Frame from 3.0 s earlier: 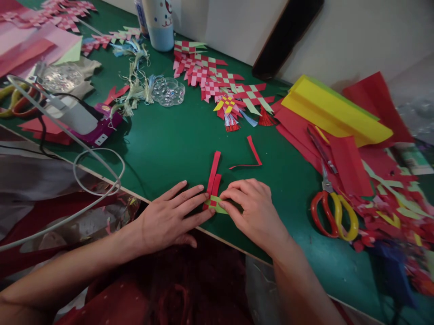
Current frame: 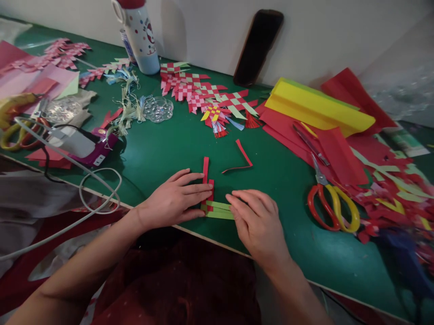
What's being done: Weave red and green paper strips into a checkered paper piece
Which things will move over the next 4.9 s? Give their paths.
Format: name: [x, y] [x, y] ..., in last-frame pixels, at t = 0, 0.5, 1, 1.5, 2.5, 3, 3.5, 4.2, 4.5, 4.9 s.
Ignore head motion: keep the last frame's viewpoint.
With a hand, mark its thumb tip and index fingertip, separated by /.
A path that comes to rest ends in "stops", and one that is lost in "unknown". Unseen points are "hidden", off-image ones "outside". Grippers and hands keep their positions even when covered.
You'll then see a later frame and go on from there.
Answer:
red and green woven paper piece: [210, 208] [210, 207] [209, 208] [207, 196] [206, 205] [200, 206] [210, 218] [235, 188] [236, 188] [231, 181]
left hand: [205, 213]/[213, 194] [204, 212]/[213, 194] [196, 211]/[207, 201] [197, 211]/[208, 199] [196, 211]/[207, 200] [187, 206]/[203, 197] [210, 247]/[226, 207] [232, 200]/[243, 186] [234, 200]/[243, 188] [221, 185]/[230, 169]
right hand: [231, 207]/[223, 198] [225, 222]/[215, 212] [220, 223]/[212, 210] [204, 228]/[201, 210] [215, 213]/[207, 203] [203, 239]/[197, 221] [226, 225]/[218, 219] [237, 199]/[228, 182] [236, 199]/[228, 182] [248, 188]/[239, 181]

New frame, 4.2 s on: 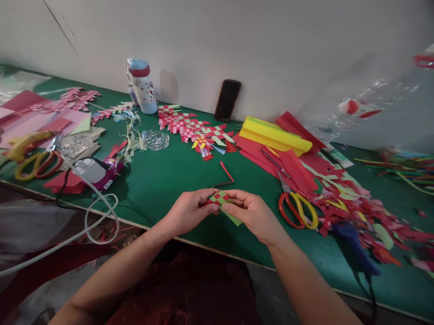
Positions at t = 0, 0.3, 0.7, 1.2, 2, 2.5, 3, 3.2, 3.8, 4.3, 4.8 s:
red and green woven paper piece: [220, 198] [221, 198] [217, 192] [199, 217] [202, 219] [200, 218] [201, 218] [202, 219] [203, 217] [204, 220] [206, 222]
folded red paper strip: [231, 181] [231, 181] [231, 181] [231, 181] [231, 181] [231, 181] [231, 181] [231, 181] [231, 181] [236, 185] [232, 212]
left hand: [219, 207]/[226, 196] [220, 207]/[226, 197] [210, 196]/[216, 184] [189, 233]/[196, 225] [199, 257]/[202, 227] [199, 248]/[202, 225] [199, 247]/[202, 227] [199, 246]/[203, 225] [199, 247]/[205, 224] [200, 254]/[206, 225] [198, 252]/[210, 230]
right hand: [221, 204]/[215, 194] [220, 205]/[215, 194] [228, 196]/[221, 191] [208, 225]/[200, 217] [213, 221]/[209, 211] [198, 206]/[200, 201] [200, 201]/[197, 191] [200, 200]/[196, 192] [231, 184]/[225, 175] [237, 190]/[236, 188] [233, 218]/[231, 213]

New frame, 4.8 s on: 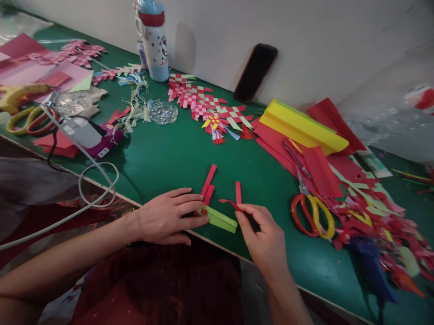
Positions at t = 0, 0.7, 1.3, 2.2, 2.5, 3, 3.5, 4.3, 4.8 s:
folded red paper strip: [237, 205] [233, 201] [228, 193] [242, 194] stops
left hand: [193, 241]/[209, 220] [192, 236]/[210, 221] [191, 234]/[210, 220] [190, 232]/[207, 221] stops
right hand: [238, 212]/[236, 207] [228, 212]/[232, 200] [220, 206]/[227, 191] [217, 224]/[212, 216] [219, 224]/[213, 214] [223, 227]/[218, 225] [219, 215]/[214, 206] [218, 222]/[215, 216] [219, 218]/[215, 211]

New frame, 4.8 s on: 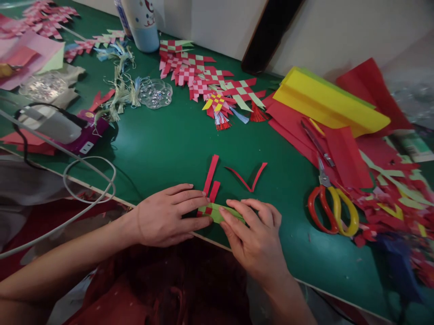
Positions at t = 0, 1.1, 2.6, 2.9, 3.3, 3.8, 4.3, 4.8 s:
left hand: [195, 233]/[211, 221] [211, 256]/[212, 217] [206, 239]/[213, 212] [206, 239]/[212, 210] [204, 239]/[210, 211] [206, 239]/[216, 209] [207, 242]/[216, 210] [211, 235]/[221, 214]
right hand: [224, 219]/[220, 211] [228, 213]/[221, 200] [231, 216]/[221, 211] [231, 216]/[224, 208] [229, 213]/[222, 208] [257, 213]/[251, 205] [244, 220]/[245, 222] [243, 219]/[245, 222]

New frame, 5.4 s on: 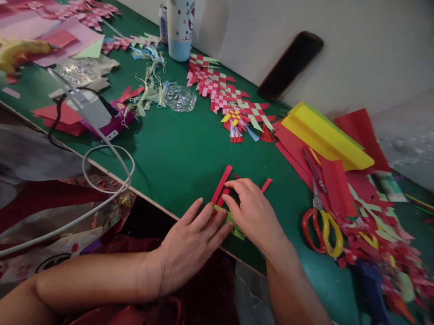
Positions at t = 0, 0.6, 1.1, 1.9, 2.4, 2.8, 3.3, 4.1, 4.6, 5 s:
right hand: [227, 194]/[224, 189] [226, 197]/[222, 197] [226, 197]/[224, 201] [226, 174]/[224, 159] [223, 178]/[224, 180] [224, 177]/[224, 180] [233, 169]/[230, 164] [224, 197]/[225, 201] [227, 192]/[224, 188] [244, 218]/[240, 216]

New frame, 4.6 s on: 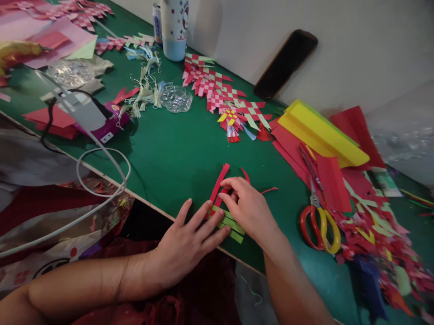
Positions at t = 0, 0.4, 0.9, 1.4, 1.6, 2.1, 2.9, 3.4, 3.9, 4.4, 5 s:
left hand: [211, 241]/[229, 229] [213, 246]/[230, 226] [213, 258]/[229, 220] [202, 257]/[221, 226] [202, 254]/[222, 226] [201, 252]/[217, 224] [199, 259]/[216, 222] [199, 256]/[217, 222] [199, 252]/[216, 222] [200, 253]/[215, 223] [204, 255]/[218, 223]
right hand: [225, 192]/[221, 188] [242, 218]/[239, 216] [230, 230]/[227, 227] [230, 228]/[226, 220] [231, 227]/[226, 221] [231, 227]/[226, 222] [229, 219]/[222, 211] [223, 222]/[216, 211] [223, 222]/[215, 212] [265, 202]/[257, 191] [251, 188]/[249, 190]

